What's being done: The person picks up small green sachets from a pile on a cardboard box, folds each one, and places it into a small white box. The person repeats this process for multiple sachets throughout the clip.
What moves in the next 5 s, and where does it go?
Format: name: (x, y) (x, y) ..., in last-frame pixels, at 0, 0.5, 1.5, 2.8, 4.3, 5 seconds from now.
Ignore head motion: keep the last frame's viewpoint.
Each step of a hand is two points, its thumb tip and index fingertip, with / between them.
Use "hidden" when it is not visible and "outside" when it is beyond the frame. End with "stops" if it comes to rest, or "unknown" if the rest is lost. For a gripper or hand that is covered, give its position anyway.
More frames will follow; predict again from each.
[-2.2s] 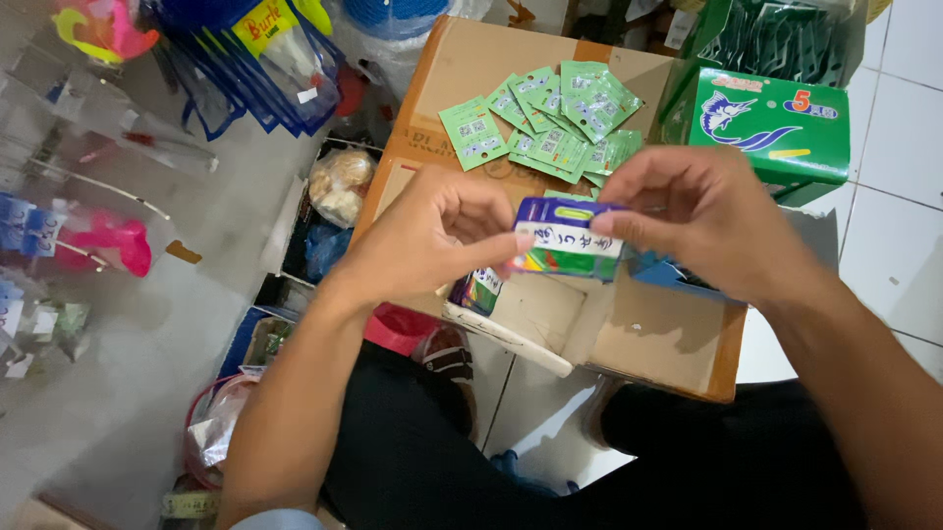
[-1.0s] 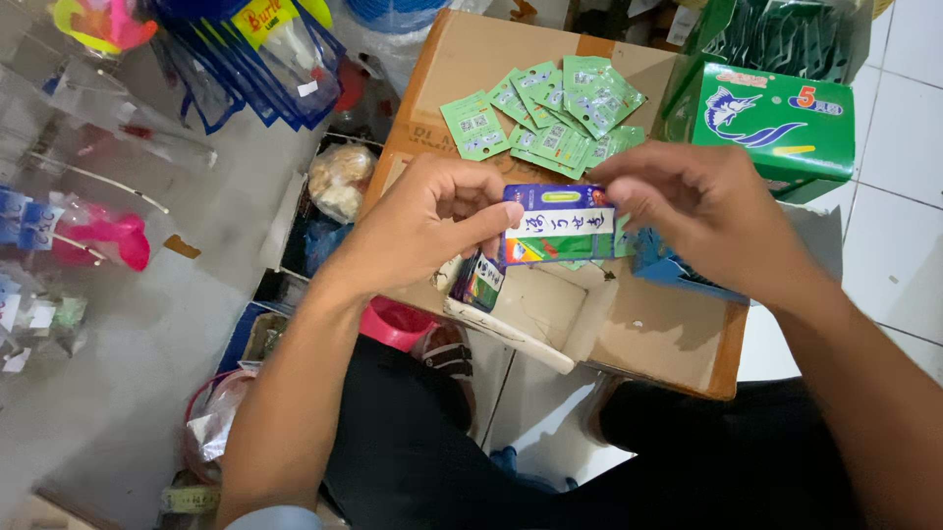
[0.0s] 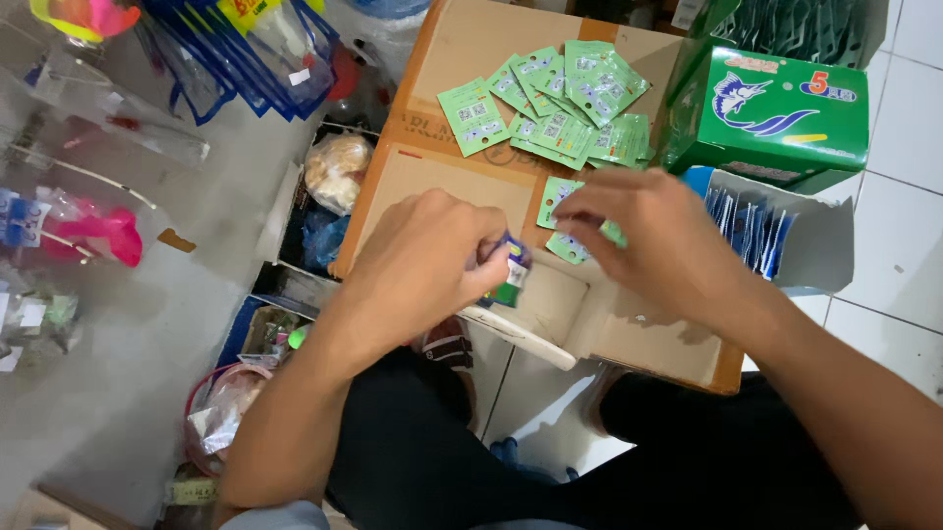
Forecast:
green and purple sachet: (508, 272) hidden hidden (479, 288) hidden hidden
green and purple sachet: (561, 203) (571, 208) (576, 194) (573, 230) (508, 271) (508, 252)
left hand: (496, 252)/(468, 267) (504, 263)/(494, 216) (545, 276)/(513, 213) (525, 236)/(511, 260) (506, 239)/(496, 227) (515, 255)/(512, 214)
right hand: (567, 224)/(560, 222) (618, 245)/(588, 249) (615, 205)/(599, 198) (623, 220)/(649, 263) (640, 218)/(606, 196) (616, 227)/(585, 220)

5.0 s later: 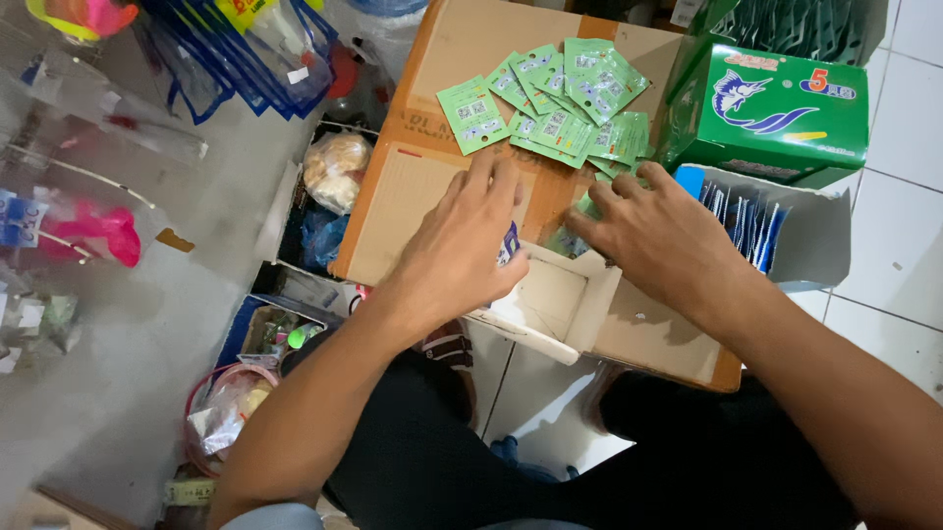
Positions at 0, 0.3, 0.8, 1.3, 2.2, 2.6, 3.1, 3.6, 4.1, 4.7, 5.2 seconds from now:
green and purple sachet: (508, 250) (504, 256) (500, 293) (503, 272) (483, 290) (483, 290) (483, 290) hidden hidden hidden hidden
green and purple sachet: (578, 233) (581, 232) (574, 220) (578, 186) (562, 238) (554, 297) (560, 239) (517, 266) (504, 275) (512, 280) (513, 268)
green and purple sachet: hidden hidden hidden (631, 200) (631, 200) (631, 200) (631, 200) (631, 200) (631, 200) (635, 203) (615, 189)
left hand: (515, 253)/(512, 212) (504, 252)/(513, 203) (490, 244)/(510, 193) (489, 280)/(515, 195) (538, 245)/(513, 262) (501, 298)/(495, 316) (517, 217)/(491, 256) (485, 245)/(447, 272) (496, 269)/(472, 265) (489, 264)/(505, 207) (539, 263)/(521, 193)
right hand: (615, 225)/(585, 217) (606, 232)/(582, 215) (608, 235)/(605, 243) (604, 186)/(603, 176) (596, 241)/(580, 213) (598, 275)/(583, 310) (606, 224)/(621, 273) (623, 197)/(638, 197) (640, 248)/(642, 268) (645, 238)/(644, 273) (631, 208)/(642, 224)

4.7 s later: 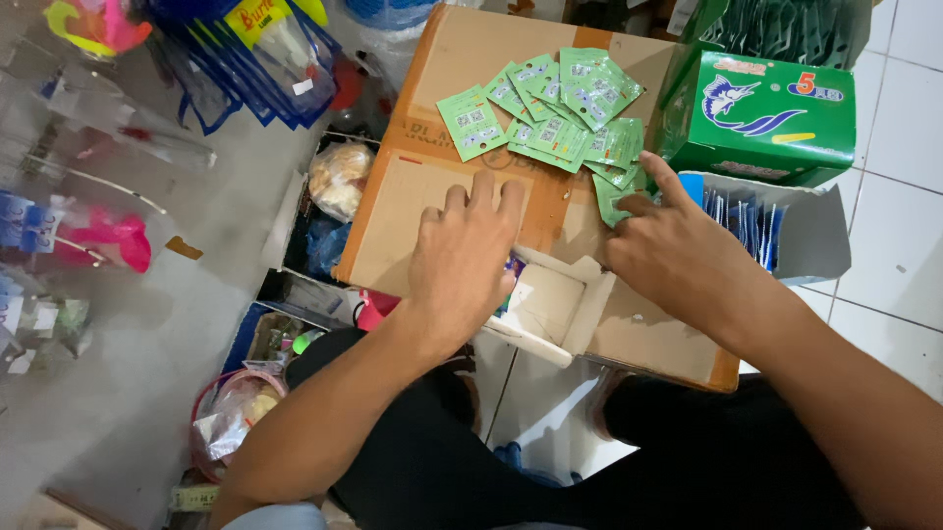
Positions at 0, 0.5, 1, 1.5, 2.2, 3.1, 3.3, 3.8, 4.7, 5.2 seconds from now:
green and purple sachet: (619, 197) (596, 183) (572, 196) (563, 164) (565, 250) (553, 261) (546, 246) (500, 255) (505, 273) (507, 279)
left hand: (488, 265)/(502, 209) (536, 264)/(517, 195) (557, 213)/(571, 186) (565, 194)/(558, 190) (529, 237)/(512, 263) (519, 219)/(479, 267) (530, 216)/(520, 228) (502, 247)/(523, 208) (515, 268)/(516, 236) (507, 274)/(514, 220)
right hand: (641, 239)/(640, 273) (625, 208)/(635, 224) (593, 191)/(594, 168) (586, 205)/(590, 196) (601, 246)/(584, 254) (601, 249)/(579, 246) (588, 245)/(571, 240) (640, 144)/(617, 148) (621, 214)/(625, 216) (623, 215)/(632, 226)

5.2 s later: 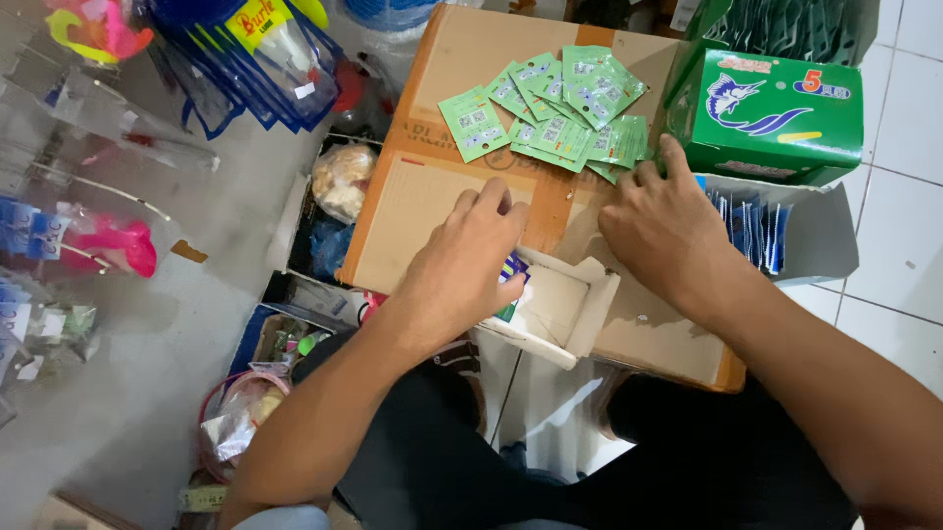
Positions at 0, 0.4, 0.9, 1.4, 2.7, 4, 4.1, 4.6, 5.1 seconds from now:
green and purple sachet: (510, 283) (507, 281) (487, 279) (487, 279) (487, 279) (487, 279) (487, 279) (487, 279) hidden
green and purple sachet: hidden hidden hidden hidden (567, 155) (509, 183) (503, 189) (509, 201) hidden
green and purple sachet: hidden hidden hidden hidden (546, 166) (530, 189) stops
green and purple sachet: (554, 138) (554, 138) (554, 138) (542, 132) (587, 104) stops
left hand: (510, 278)/(516, 224) (529, 265)/(522, 222) (525, 154)/(527, 158) (493, 136)/(500, 143) (536, 180)/(534, 171) (500, 201)/(487, 228) (497, 202)/(474, 227) (529, 204)/(482, 216) (524, 258)/(490, 269)
right hand: (627, 217)/(635, 228) (625, 207)/(630, 204) (590, 185)/(599, 185) (593, 186)/(586, 177) (597, 178)/(600, 134) (567, 231)/(553, 212) (557, 234)/(550, 227) (555, 248)/(560, 227) (590, 208)/(579, 202)

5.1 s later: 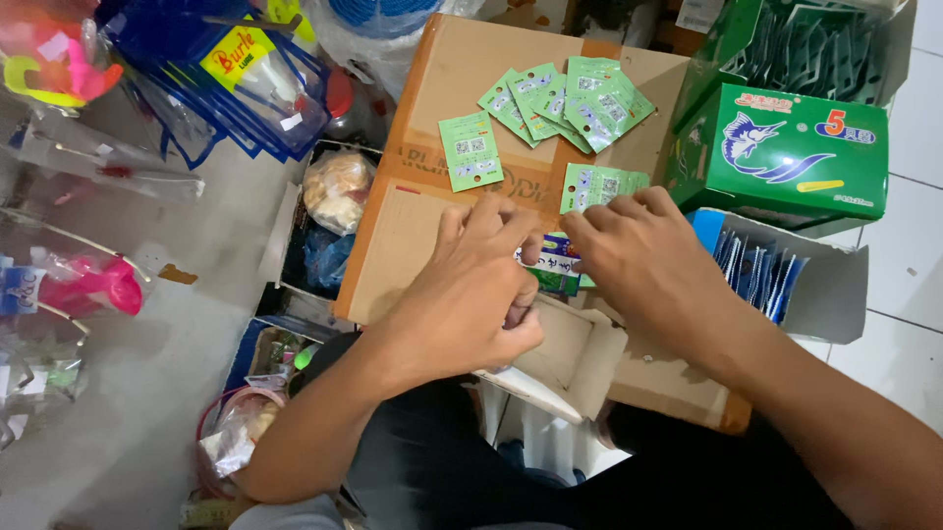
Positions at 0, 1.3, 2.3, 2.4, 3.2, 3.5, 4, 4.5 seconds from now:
green and purple sachet: (554, 265) (548, 264) (537, 192) (539, 204) (555, 277) (540, 255) (540, 268) (522, 297)
left hand: (528, 317)/(493, 330) (543, 289)/(546, 237) (522, 208)/(508, 198) (518, 225)/(509, 214) (527, 331)/(515, 317) (511, 238)/(510, 244) (557, 246)/(532, 236) (508, 262)/(471, 279)
right hand: (596, 249)/(584, 243) (594, 258)/(585, 243) (566, 232)/(574, 211) (574, 229)/(581, 210) (589, 233)/(583, 223) (574, 284)/(589, 221) (564, 236)/(560, 270) (558, 307)/(564, 312)

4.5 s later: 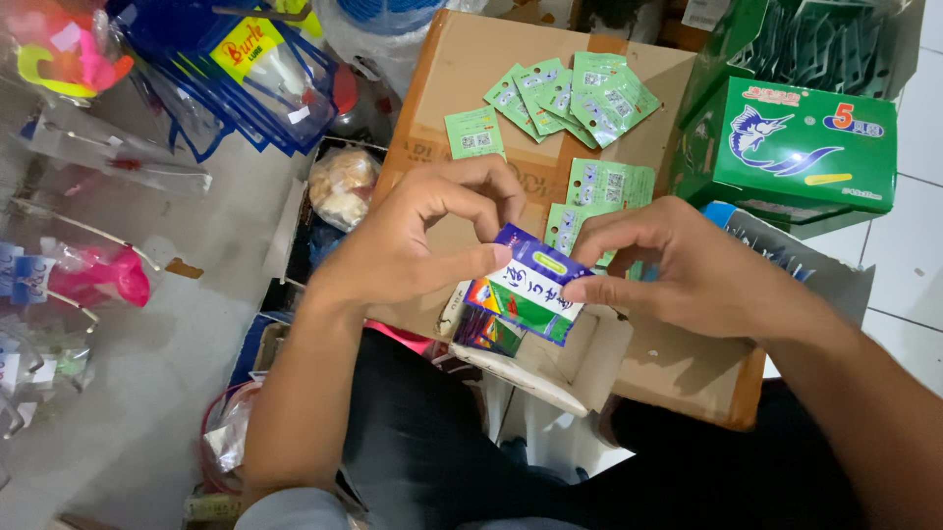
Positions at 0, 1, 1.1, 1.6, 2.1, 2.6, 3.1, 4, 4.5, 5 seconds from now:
green and purple sachet: (529, 286) (515, 322) (516, 321) (516, 327) (513, 330) (513, 330) (513, 330) (513, 330) hidden hidden
green and purple sachet: (575, 230) (575, 230) (575, 230) (575, 230) (575, 230) (585, 236) (597, 242) (568, 288) (514, 325) (509, 329)
left hand: (515, 250)/(478, 268) (536, 238)/(525, 253) (540, 238)/(527, 259) (543, 239)/(563, 241) (545, 225)/(554, 225) (552, 214)/(556, 218) (562, 241)/(567, 225) (534, 282)/(533, 271) (511, 276)/(454, 301) (509, 278)/(445, 287)
right hand: (564, 298)/(570, 304) (554, 306)/(555, 322) (552, 300)/(562, 325) (543, 308)/(536, 317) (617, 260)/(611, 269) (617, 282)/(618, 290) (631, 273)/(605, 260) (600, 279)/(597, 254) (558, 309)/(557, 287) (553, 316)/(545, 306)

